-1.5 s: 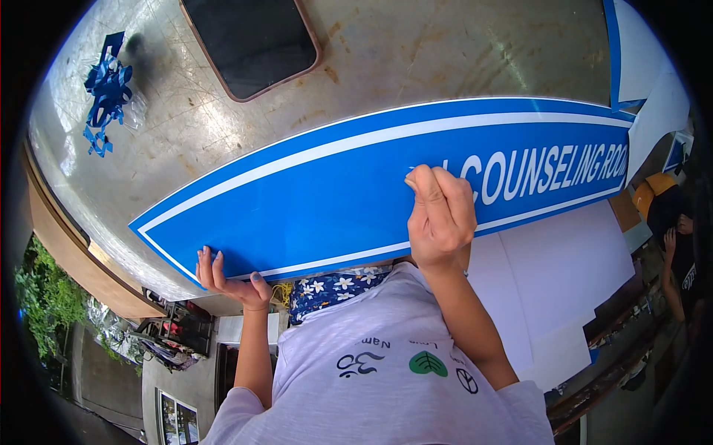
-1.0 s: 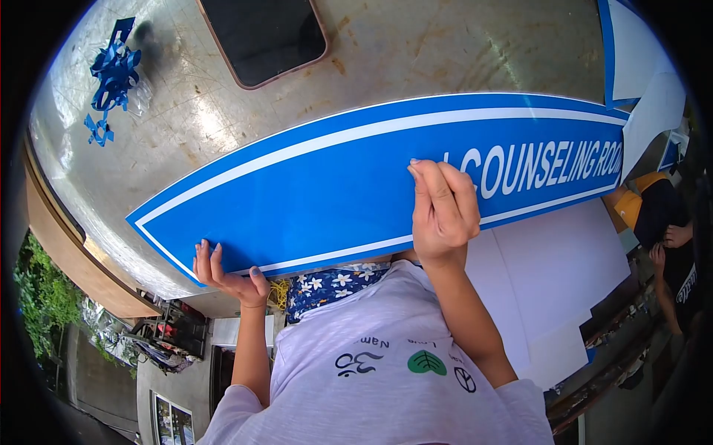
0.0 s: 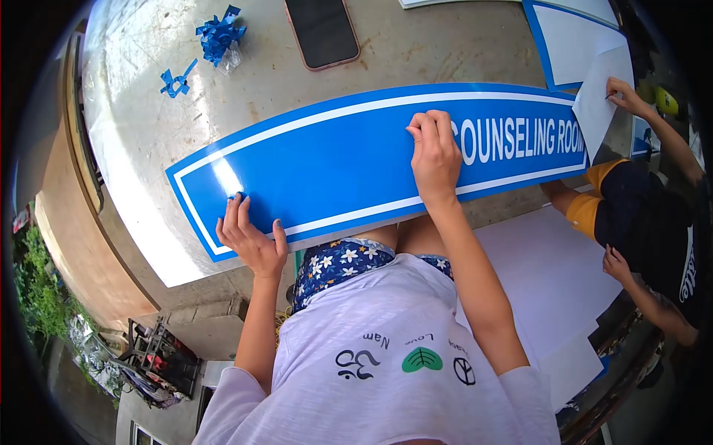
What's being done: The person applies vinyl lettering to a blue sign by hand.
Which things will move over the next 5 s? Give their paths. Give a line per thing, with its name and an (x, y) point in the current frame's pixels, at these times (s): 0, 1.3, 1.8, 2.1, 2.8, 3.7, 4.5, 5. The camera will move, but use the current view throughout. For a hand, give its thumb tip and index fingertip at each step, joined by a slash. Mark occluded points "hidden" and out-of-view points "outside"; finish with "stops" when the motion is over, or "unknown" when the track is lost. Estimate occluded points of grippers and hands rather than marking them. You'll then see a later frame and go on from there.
blue vinyl letter G cutout: hidden hidden (413, 136) (421, 159) (446, 170) (438, 189) (426, 189) (423, 198)
right hand: (409, 126)/(415, 123) (413, 130)/(415, 126) (419, 135)/(418, 133) (426, 159)/(424, 155) (458, 165)/(458, 161) (440, 194)/(441, 188) (438, 206)/(438, 200) (432, 210)/(434, 205)

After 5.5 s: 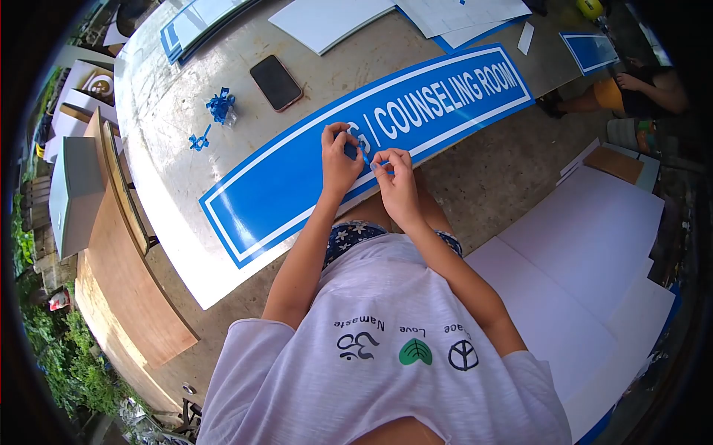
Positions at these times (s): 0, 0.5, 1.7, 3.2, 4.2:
blue vinyl letter G cutout: (369, 162) (421, 162) (213, 103) hidden hidden
left hand: (359, 150)/(354, 145) (383, 193)/(384, 157) (218, 109)/(210, 100) (201, 200)/(180, 196) (209, 200)/(188, 194)
right hand: (372, 166)/(373, 161) (429, 146)/(426, 143) (450, 214)/(451, 197) (392, 169)/(388, 162) (340, 140)/(336, 128)

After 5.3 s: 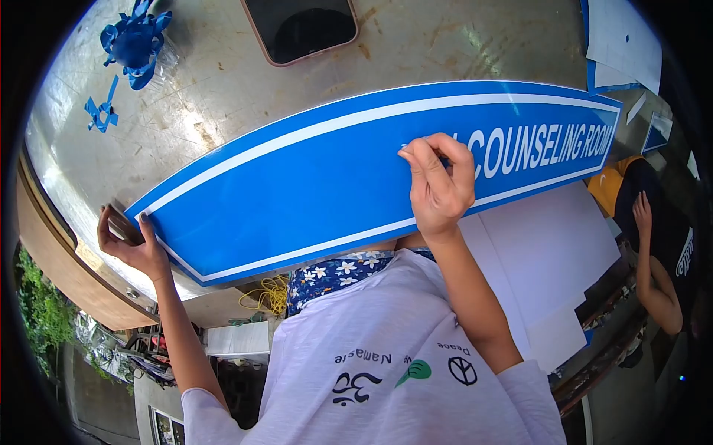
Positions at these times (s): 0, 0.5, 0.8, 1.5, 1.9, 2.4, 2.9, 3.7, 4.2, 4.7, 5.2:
blue vinyl letter N cutout: hidden hidden (399, 149) (415, 203) (418, 217) (407, 196) (405, 192) (403, 190) (404, 185) (408, 170) (395, 183)
left hand: (140, 209)/(104, 212) (139, 209)/(103, 214) (140, 209)/(105, 214) (146, 207)/(105, 212) (387, 228)/(387, 213) (396, 194)/(407, 192) (395, 191)/(407, 188) (393, 188)/(400, 189) (393, 182)/(400, 180) (367, 189)/(413, 165) (392, 184)/(400, 165)
right hand: (399, 151)/(411, 136) (397, 150)/(408, 144) (401, 143)/(406, 137) (419, 207)/(426, 210) (422, 216)/(432, 217) (436, 196)/(441, 191) (412, 194)/(423, 195) (413, 203)/(424, 201) (407, 195)/(417, 198) (412, 175)/(418, 176) (402, 192)/(408, 186)

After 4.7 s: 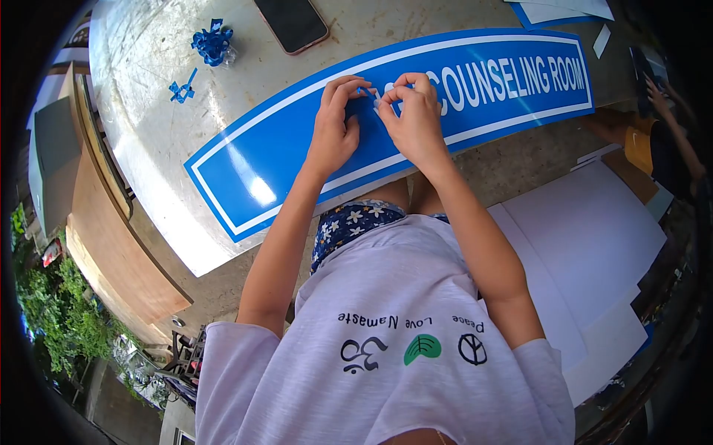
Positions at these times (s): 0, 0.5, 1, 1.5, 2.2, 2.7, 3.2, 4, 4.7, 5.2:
blue vinyl letter N cutout: (373, 98) (366, 107) (365, 116) (367, 116) (369, 122) (370, 110) (374, 125) (385, 165) (195, 35) (190, 32)
left hand: (350, 117)/(368, 86) (367, 113)/(360, 88) (368, 111)/(360, 108) (369, 118)/(360, 119) (368, 119)/(360, 117) (351, 117)/(353, 95) (349, 123)/(356, 101) (388, 167)/(370, 104) (219, 41)/(191, 30) (234, 50)/(181, 26)
right hand: (380, 105)/(386, 105) (373, 114)/(379, 112) (391, 114)/(393, 107) (368, 101)/(377, 98) (371, 104)/(375, 101) (384, 117)/(384, 111) (386, 122)/(388, 118) (395, 168)/(396, 139) (482, 228)/(490, 205) (482, 230)/(488, 211)

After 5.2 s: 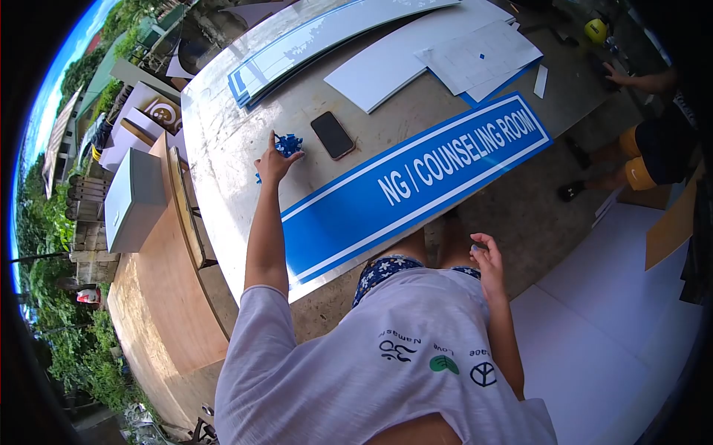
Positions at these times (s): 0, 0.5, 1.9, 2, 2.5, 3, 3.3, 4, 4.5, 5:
crumpled ball of blue vinyl scraps: (289, 145) (289, 145) (292, 143) (299, 147) (308, 152) stops
left hand: (303, 154)/(270, 133) (297, 168)/(259, 134) (288, 147)/(280, 140) (292, 151)/(283, 147) (301, 169)/(295, 152) (251, 196)/(239, 193) (251, 206)/(233, 201) (256, 210)/(241, 203) stops
right hand: (472, 248)/(474, 235) (471, 252)/(470, 241) (462, 250)/(461, 242) (462, 251)/(460, 242) (459, 253)/(457, 245) (461, 256)/(458, 249) (437, 233)/(435, 227) (376, 185)/(374, 180) stops

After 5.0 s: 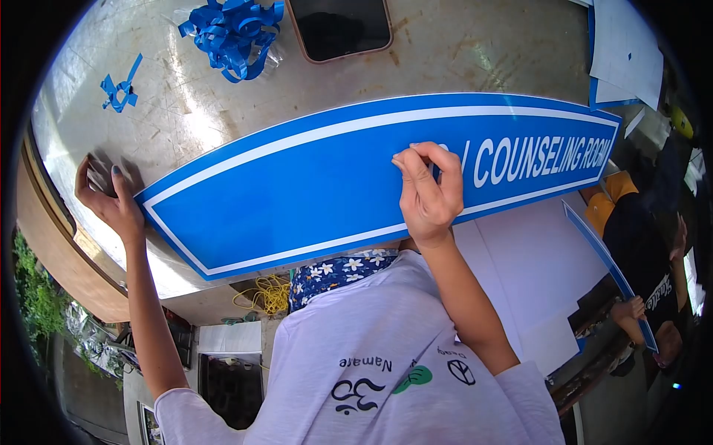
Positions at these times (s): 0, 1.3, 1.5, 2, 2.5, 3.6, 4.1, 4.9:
crumpled ball of blue vinyl scraps: (232, 34) (232, 34) (232, 34) (232, 34) (232, 34) (206, 1) (221, 13) (221, 13)
thin blue vinyl letter I strip: hidden (396, 159) (395, 160) (402, 195) (427, 237) outside hidden hidden
right hand: (395, 159)/(400, 147) (397, 158)/(406, 153) (396, 155)/(404, 151) (413, 194)/(412, 194) (430, 233)/(433, 232) (223, 87)/outside (435, 159)/(439, 143) (377, 170)/(384, 164)

